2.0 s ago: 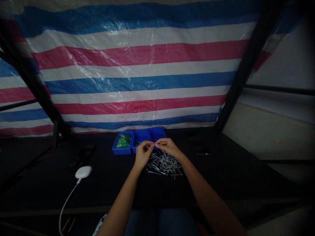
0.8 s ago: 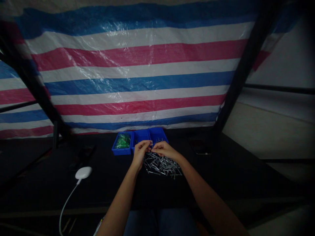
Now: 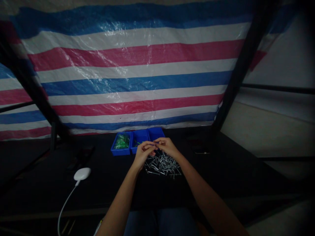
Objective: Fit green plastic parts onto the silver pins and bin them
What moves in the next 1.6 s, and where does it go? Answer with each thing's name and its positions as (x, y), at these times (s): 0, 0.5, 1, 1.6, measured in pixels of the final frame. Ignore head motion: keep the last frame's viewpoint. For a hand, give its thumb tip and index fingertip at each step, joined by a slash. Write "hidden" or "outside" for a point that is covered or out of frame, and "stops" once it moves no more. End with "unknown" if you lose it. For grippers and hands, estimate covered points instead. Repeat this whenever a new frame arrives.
right hand: (154, 145)/(154, 143) (158, 140)/(156, 139) stops

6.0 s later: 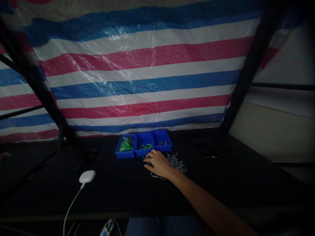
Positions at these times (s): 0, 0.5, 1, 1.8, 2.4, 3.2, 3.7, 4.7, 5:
silver pin: hidden hidden hidden (152, 146) (158, 143) (157, 143) (155, 145) (159, 144) (160, 143)
right hand: (145, 166)/(144, 162) (145, 165)/(144, 160) (148, 159)/(148, 158) (154, 151)/(153, 152) (161, 142)/(159, 141) (160, 142)/(159, 146) (155, 150)/(157, 153) (161, 143)/(158, 141) (165, 139)/(160, 138)

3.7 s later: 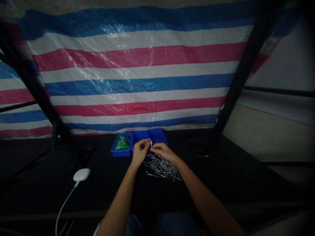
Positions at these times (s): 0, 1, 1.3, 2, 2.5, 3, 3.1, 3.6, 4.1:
left hand: (151, 143)/(151, 140) (155, 146)/(154, 147) (157, 149)/(157, 150) (155, 147)/(156, 148) (149, 143)/(151, 140) (150, 144)/(153, 140) (150, 144)/(152, 139) (120, 149)/(120, 144) (91, 158)/(81, 158)
right hand: (150, 149)/(152, 152) (157, 142)/(154, 140) (160, 139)/(156, 137) (160, 140)/(159, 141) (153, 150)/(154, 148) (152, 151)/(154, 149) (152, 151)/(154, 149) (157, 143)/(157, 142) (157, 143)/(157, 142)

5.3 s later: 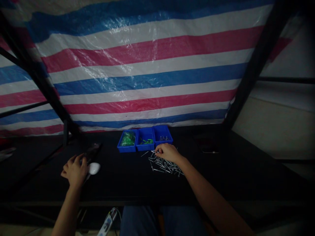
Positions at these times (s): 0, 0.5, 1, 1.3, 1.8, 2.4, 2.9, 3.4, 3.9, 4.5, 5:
silver pin: (154, 151) (153, 151) (153, 151) (155, 146) (159, 140) stops
left hand: (85, 158)/(83, 155) (81, 161)/(83, 159) (70, 165)/(67, 161) (95, 148)/(93, 143) (158, 144)/(158, 143) (159, 144)/(159, 143) (156, 143)/(155, 140) (155, 142)/(155, 137) (156, 142)/(156, 140) (157, 144)/(157, 143) (158, 145)/(156, 142)
right hand: (157, 154)/(156, 153) (157, 153)/(156, 153) (157, 150)/(156, 152) (156, 145)/(155, 146) (161, 137)/(159, 138) (165, 133)/(160, 134) (159, 140)/(158, 140) (156, 144)/(160, 142) (156, 144)/(158, 143) (156, 143)/(158, 141) (160, 141)/(158, 136)

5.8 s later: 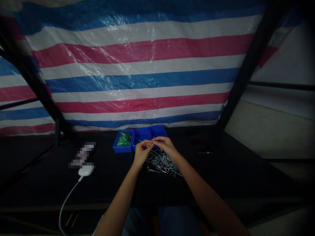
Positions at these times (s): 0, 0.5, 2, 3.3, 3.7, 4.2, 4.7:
silver pin: (153, 140) (166, 133) hidden hidden hidden hidden hidden
left hand: (155, 145)/(154, 143) (155, 146)/(155, 144) (155, 153)/(155, 154) (148, 141)/(147, 139) (148, 141)/(148, 140) (148, 142)/(147, 139) (151, 142)/(152, 143)
right hand: (154, 142)/(153, 141) (165, 135)/(164, 135) (164, 138)/(164, 138) (153, 144)/(152, 145) (155, 140)/(154, 140) (150, 149)/(151, 150) (151, 148)/(152, 150)

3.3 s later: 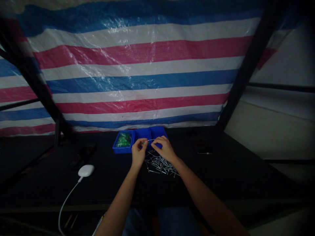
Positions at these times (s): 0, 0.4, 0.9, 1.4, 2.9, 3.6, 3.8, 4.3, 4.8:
left hand: (148, 142)/(148, 140) (148, 142)/(149, 141) (148, 143)/(148, 139) (152, 143)/(152, 144) (155, 147)/(153, 146) (153, 145)/(152, 144) (150, 144)/(150, 142) (147, 142)/(146, 140) (146, 142)/(145, 139)
right hand: (153, 144)/(153, 146) (156, 141)/(154, 141) (150, 149)/(151, 151) (151, 149)/(152, 150) (156, 139)/(153, 138) (158, 138)/(156, 140) (157, 139)/(156, 141) (154, 142)/(153, 144) (152, 144)/(151, 146)

